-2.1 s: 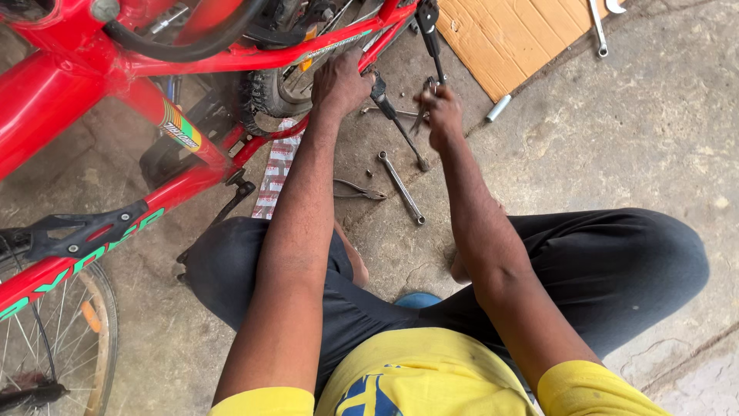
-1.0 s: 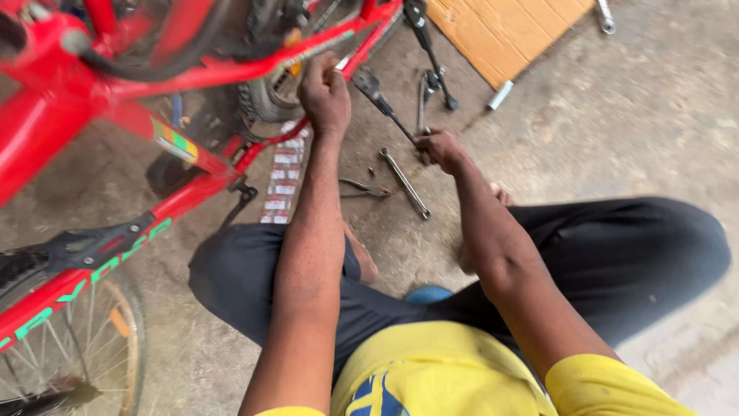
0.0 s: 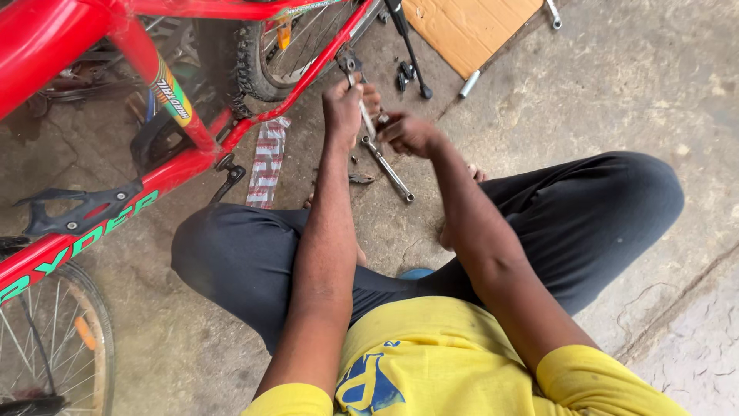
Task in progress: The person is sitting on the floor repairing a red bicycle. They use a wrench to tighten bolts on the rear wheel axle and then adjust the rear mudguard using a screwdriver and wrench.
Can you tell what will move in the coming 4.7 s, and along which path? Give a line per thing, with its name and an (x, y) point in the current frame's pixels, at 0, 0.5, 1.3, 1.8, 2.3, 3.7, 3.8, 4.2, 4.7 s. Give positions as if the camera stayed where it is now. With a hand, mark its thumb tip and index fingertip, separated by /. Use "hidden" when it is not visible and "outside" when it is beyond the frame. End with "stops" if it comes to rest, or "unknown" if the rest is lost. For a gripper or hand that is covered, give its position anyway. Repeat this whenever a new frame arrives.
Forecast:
small silver wrench: (383, 120) (403, 121) (386, 152) (388, 164) (397, 135) (378, 27) (371, 32) (378, 26) (382, 32)
silver double-ended ring spanner: (364, 109) (369, 96) (307, 125) hidden hidden hidden hidden hidden hidden
left hand: (357, 88)/(358, 74) (360, 78)/(370, 55) (328, 84)/(328, 79) (332, 68)/(331, 61) (332, 55)/(334, 49) (332, 46)/(332, 45) (333, 45)/(338, 39) (336, 46)/(332, 46) (331, 62)/(344, 57)
right hand: (380, 143)/(374, 136) (383, 109)/(382, 113) (379, 156)/(379, 160) (387, 172)/(386, 177) (396, 139)/(390, 138) (372, 32)/(373, 24) (371, 37)/(367, 29) (376, 26)/(378, 14) (334, 69)/(331, 57)

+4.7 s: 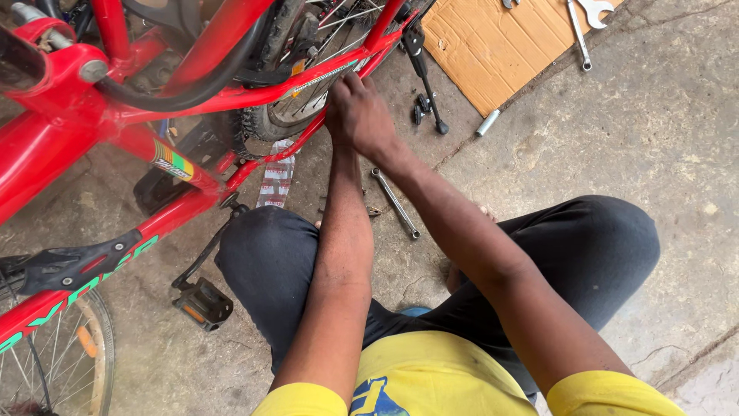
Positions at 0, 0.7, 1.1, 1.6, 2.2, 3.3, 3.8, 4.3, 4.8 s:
small silver wrench: (396, 68) (402, 75) (388, 88) (391, 84) (394, 80) (389, 80) (391, 85) (376, 100) (359, 118)
worn black kickstand: (387, 132) (387, 132) (387, 132) (387, 132) (387, 132) (387, 132) (387, 132) (405, 117) (401, 117)
left hand: (343, 90)/(357, 85) (335, 77)/(342, 68) (342, 80)/(347, 71) (344, 88)/(350, 81) (341, 82)/(343, 78) (342, 82)/(349, 83) (347, 81)/(352, 78) (346, 84)/(356, 85) (352, 92)/(359, 86)
right hand: (343, 106)/(341, 95) (414, 63)/(421, 55) (401, 72)/(397, 71) (378, 75)/(373, 64) (408, 66)/(408, 56) (399, 75)/(405, 55) (410, 68)/(407, 62) (360, 80)/(361, 80) (350, 110)/(347, 93)

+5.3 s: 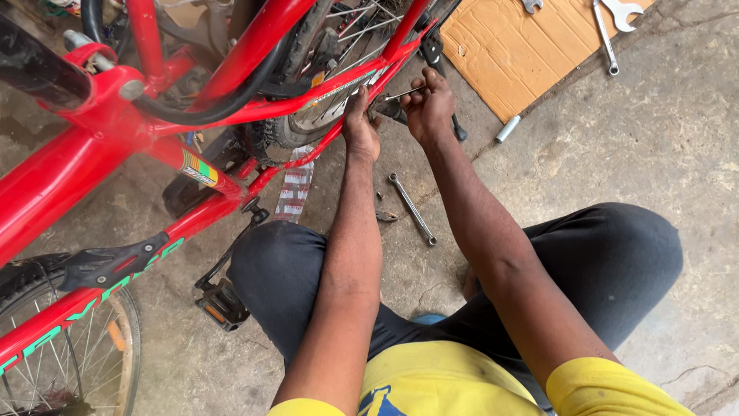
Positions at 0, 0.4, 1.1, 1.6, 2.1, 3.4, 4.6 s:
left hand: (361, 89)/(366, 86) (361, 104)/(376, 112) (358, 90)/(364, 86) (372, 86)/(375, 89) (357, 88)/(364, 85) stops
right hand: (434, 78)/(426, 72) (351, 125)/(352, 108) (420, 74)/(413, 77) (371, 94)/(371, 77) (431, 69)/(432, 58) (420, 77)/(420, 68) (417, 76)/(410, 76)

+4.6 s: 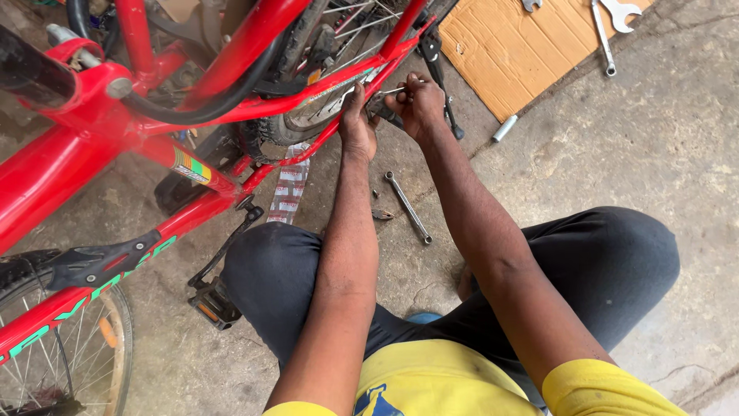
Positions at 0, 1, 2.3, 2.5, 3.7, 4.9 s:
right hand: (414, 74)/(408, 75) (378, 100)/(379, 87) (419, 78)/(412, 75) (420, 81)/(412, 83) (434, 66)/(425, 62) (412, 73)/(417, 56)

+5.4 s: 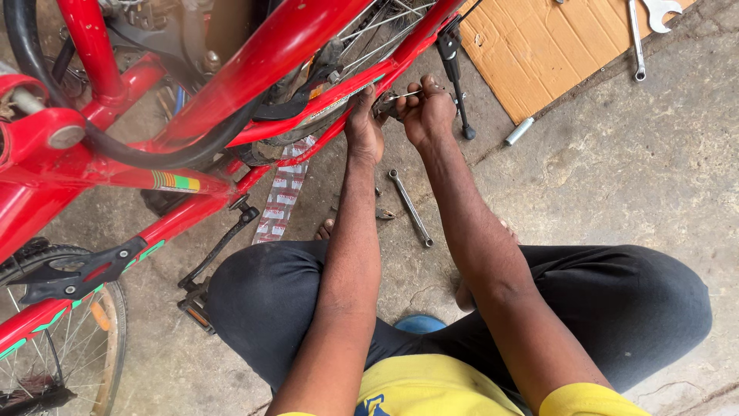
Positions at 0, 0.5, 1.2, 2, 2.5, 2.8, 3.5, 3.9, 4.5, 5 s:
right hand: (432, 75)/(423, 76) (368, 118)/(368, 105) (391, 94)/(390, 99) (384, 104)/(383, 114) (387, 105)/(396, 121) (381, 102)/(386, 102) (418, 96)/(419, 90) (431, 91)/(425, 86) (429, 91)/(426, 79) (422, 97)/(417, 91)

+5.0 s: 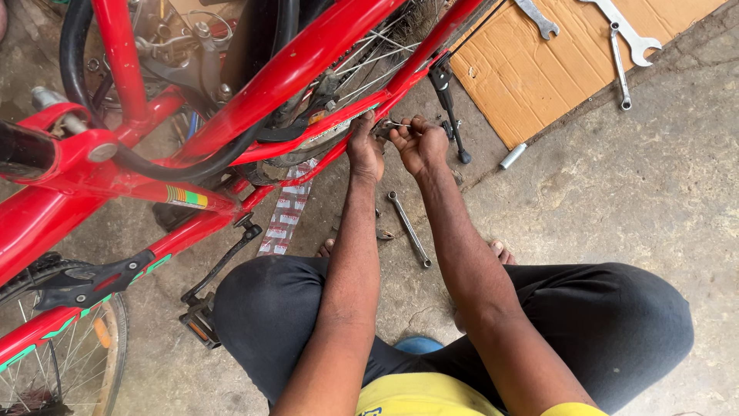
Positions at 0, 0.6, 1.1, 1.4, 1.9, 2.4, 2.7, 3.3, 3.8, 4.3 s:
small silver wrench: (402, 125) (412, 121) (404, 125) (408, 125) (422, 122) hidden hidden hidden (401, 157) (449, 133)
worn black kickstand: (389, 134) (389, 134) (389, 134) (389, 134) (389, 134) (389, 134) (389, 134) (442, 164) hidden hidden
left hand: (367, 113)/(371, 102) (367, 120)/(371, 109) (369, 115)/(376, 106) (369, 115)/(374, 105) (369, 117)/(371, 104) (369, 118)/(376, 108) (367, 117)/(378, 110) (367, 140)/(367, 127) (360, 114)/(377, 107) (372, 107)/(387, 103)
right hand: (420, 125)/(415, 119) (409, 111)/(414, 97) (424, 114)/(417, 111) (421, 111)/(420, 103) (442, 106)/(439, 98) (394, 115)/(398, 98) (385, 128)/(390, 114) (386, 121)/(389, 122) (384, 127)/(399, 123) (394, 125)/(401, 122)

